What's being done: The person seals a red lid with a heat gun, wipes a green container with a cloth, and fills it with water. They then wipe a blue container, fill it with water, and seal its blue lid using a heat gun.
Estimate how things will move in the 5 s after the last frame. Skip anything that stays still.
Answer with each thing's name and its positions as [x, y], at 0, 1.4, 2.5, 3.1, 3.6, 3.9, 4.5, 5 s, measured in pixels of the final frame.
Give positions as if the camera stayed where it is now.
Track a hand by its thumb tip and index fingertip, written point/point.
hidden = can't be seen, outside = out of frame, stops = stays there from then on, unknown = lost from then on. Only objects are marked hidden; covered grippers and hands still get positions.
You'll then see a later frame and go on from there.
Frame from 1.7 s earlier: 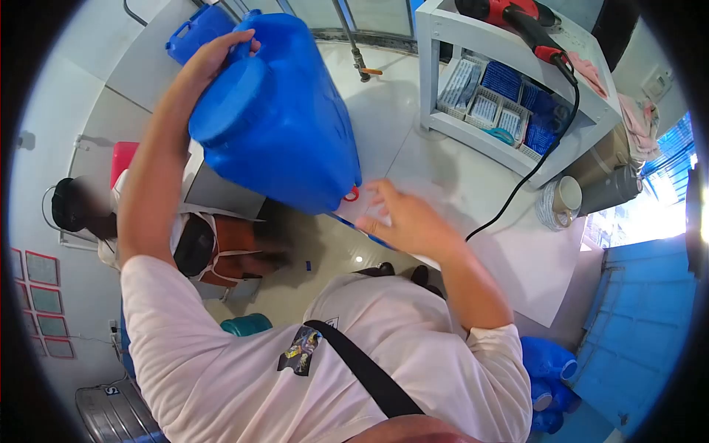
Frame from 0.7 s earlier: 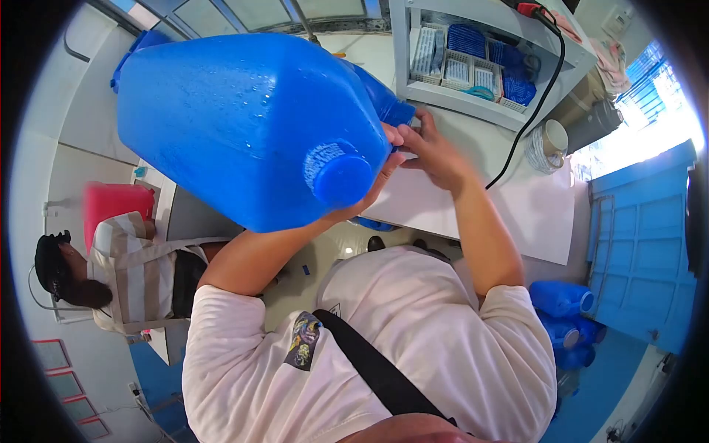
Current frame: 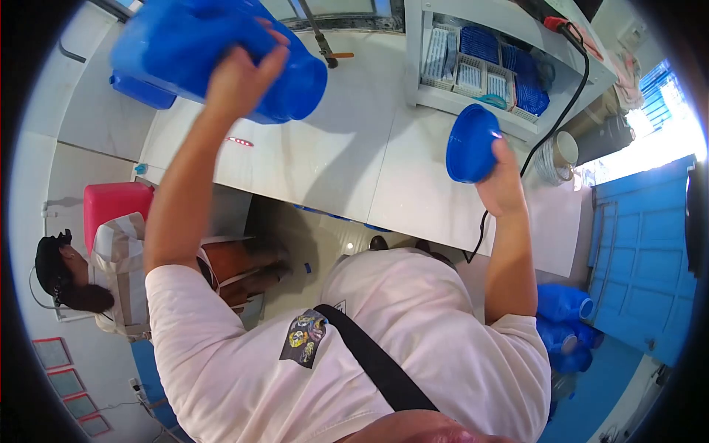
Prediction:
large blue water container with spigot: [208, 58] [266, 89] stops
round blue lid: [472, 144] [379, 91] [406, 168] stops
white printed shrink seal: hidden hidden hidden [411, 140] [434, 140] [405, 126] [395, 150] [374, 152]
left hand: [281, 50]/[277, 36] [305, 144]/[302, 144] [344, 146]/[355, 151] [408, 144]/[408, 140] [396, 147]/[407, 130] [391, 141]/[407, 136] [381, 151]/[380, 137] [359, 150]/[366, 146]
right hand: [481, 144]/[478, 122] [381, 107]/[384, 77] [469, 68]/[478, 66] [422, 149]/[429, 137] [433, 155]/[434, 152] [402, 169]/[405, 152] [409, 153]/[407, 155] [381, 150]/[381, 153]

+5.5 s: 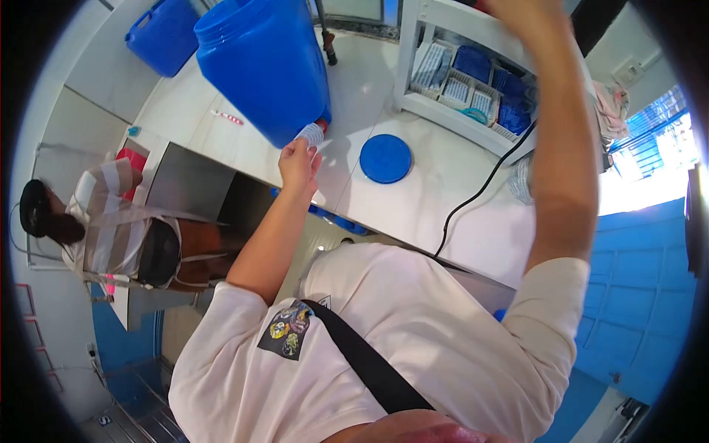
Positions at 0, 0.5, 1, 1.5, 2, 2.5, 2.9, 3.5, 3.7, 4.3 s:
large blue water container with spigot: [269, 66] [269, 66] [269, 66] [269, 66] [269, 66] [269, 66] [269, 66] [269, 66] [269, 66] [264, 41]
white printed shrink seal: [310, 136] [318, 130] [318, 129] [319, 132] [318, 129] [320, 127] [312, 117] stops
red and black heat gun: [483, 4] [531, 28] [605, 49] [405, 144] [404, 131] [413, 146] [553, 120] outside outside [495, 2]
left hand: [304, 137]/[305, 138] [316, 131]/[309, 134] [329, 136]/[307, 129] [328, 134]/[311, 125] [329, 137]/[308, 128] [325, 144]/[311, 136] [217, 111]/[209, 110] outside outside outside
right hand: outside [499, 6]/[520, 23] [609, 101]/[570, 52] [416, 178]/[410, 163] [408, 165]/[401, 152] [412, 177]/[405, 165] [531, 159]/[512, 110] [499, 4]/outside [466, 1]/outside [300, 86]/[315, 63]

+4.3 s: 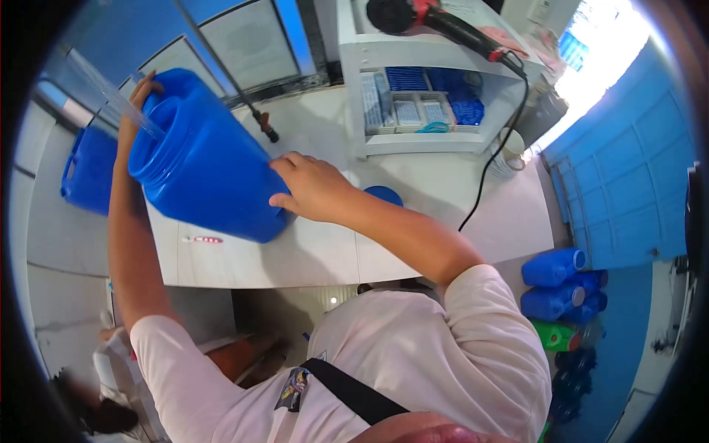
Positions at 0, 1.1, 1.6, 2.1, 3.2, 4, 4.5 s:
pink cloth: [512, 40] [519, 34] [265, 229] [261, 227] [256, 188] [234, 117] [276, 160]
left hand: [167, 104]/[160, 91] [133, 137]/[139, 123] [134, 147]/[143, 135] [131, 149]/[148, 136] [144, 155]/[139, 143] stops
right hand: [276, 195]/[276, 162] [516, 11]/[505, 1] [266, 216]/[252, 207] [266, 238]/[244, 243] [253, 171]/[255, 140] [235, 153]/[235, 111] [269, 156]/[268, 142]

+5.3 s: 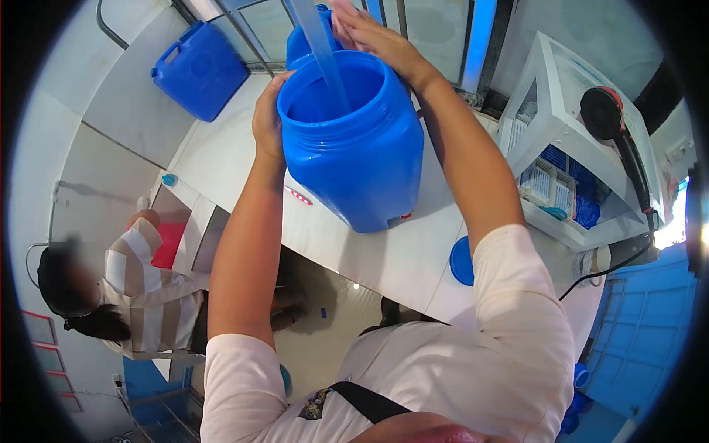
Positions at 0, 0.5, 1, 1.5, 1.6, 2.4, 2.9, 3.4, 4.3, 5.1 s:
pink cloth: [345, 24] [434, 189] [480, 258] [489, 271] [479, 296] [442, 288] [416, 291] [419, 268] [646, 338] [567, 317]
left hand: [271, 82]/[300, 73] [282, 93]/[283, 80] [477, 272]/[468, 232] [448, 287]/[456, 244] [466, 291]/[473, 240] [442, 261]/[442, 255] [401, 281]/[400, 249] [424, 287]/[432, 244] [481, 324]/[485, 291] [555, 329]/[564, 310]
right hand: [354, 29]/[335, 18] [433, 196]/[438, 168] [502, 238]/[488, 227] [512, 255]/[506, 248] [492, 266]/[486, 254] [439, 318]/[429, 314] [452, 284]/[425, 253] [427, 271]/[421, 244] [646, 335]/[649, 337] [568, 328]/[568, 312]

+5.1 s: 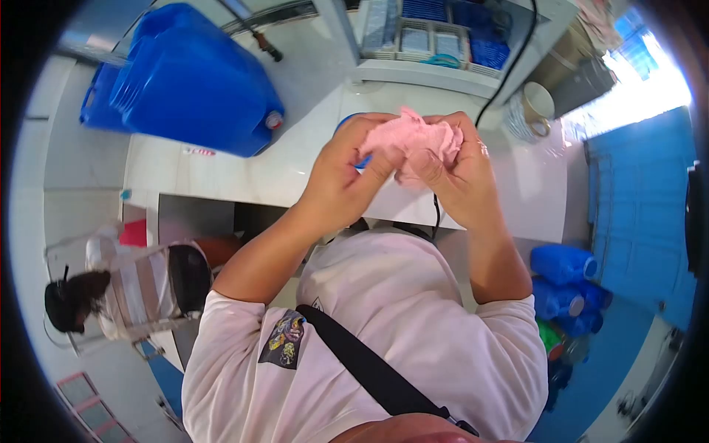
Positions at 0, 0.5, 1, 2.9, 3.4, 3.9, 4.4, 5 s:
pink cloth: [412, 142] [295, 137] [212, 122] [189, 173] [134, 109] [137, 109] [135, 111] [173, 123]
left hand: [396, 162]/[400, 134] [271, 141]/[249, 120] [205, 136]/[201, 119] [203, 170]/[205, 163] [138, 95]/[143, 87] [142, 111]/[145, 101] [123, 106]/[139, 98] [158, 122]/[175, 112]
right hand: [414, 154]/[424, 138] [305, 113]/[322, 98] [198, 104]/[210, 92] [156, 131]/[151, 121] [156, 84]/[169, 56] [161, 81]/[174, 55] stops

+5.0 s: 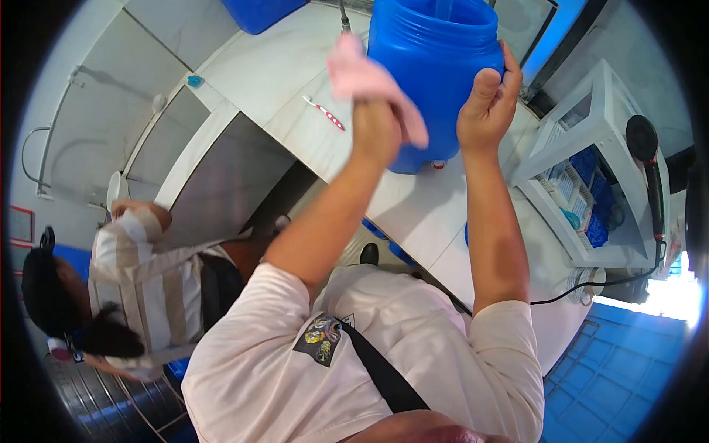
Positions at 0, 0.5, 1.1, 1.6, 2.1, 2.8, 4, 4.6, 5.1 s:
pink cloth: [374, 86] [384, 141] [368, 123] outside outside [373, 146] [516, 175] [491, 90] [490, 34]
left hand: [365, 68]/[380, 72] [362, 116]/[378, 109] [367, 90]/[383, 101] outside outside [369, 104]/[385, 98] [417, 88]/[413, 38] [372, 0]/[403, 6] [364, 1]/[396, 4]
right hand: [485, 69]/[496, 46] [486, 72]/[498, 47] [491, 74]/[502, 46] [494, 73]/[502, 45] [495, 75]/[508, 55] [502, 88]/[521, 63] [484, 193]/[488, 159] [489, 83]/[463, 91] [496, 36]/[473, 35]

